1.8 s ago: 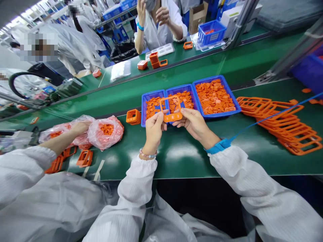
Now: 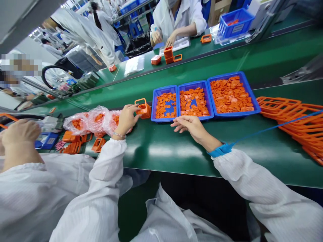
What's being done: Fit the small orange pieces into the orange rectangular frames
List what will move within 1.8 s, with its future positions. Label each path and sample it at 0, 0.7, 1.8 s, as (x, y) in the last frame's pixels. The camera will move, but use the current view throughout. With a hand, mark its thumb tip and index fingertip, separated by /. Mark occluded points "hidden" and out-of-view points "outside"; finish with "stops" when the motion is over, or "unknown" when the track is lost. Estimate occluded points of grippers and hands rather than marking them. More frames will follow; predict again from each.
left hand: (140, 115)/(142, 111) (144, 112)/(144, 107) (203, 126)/(209, 123)

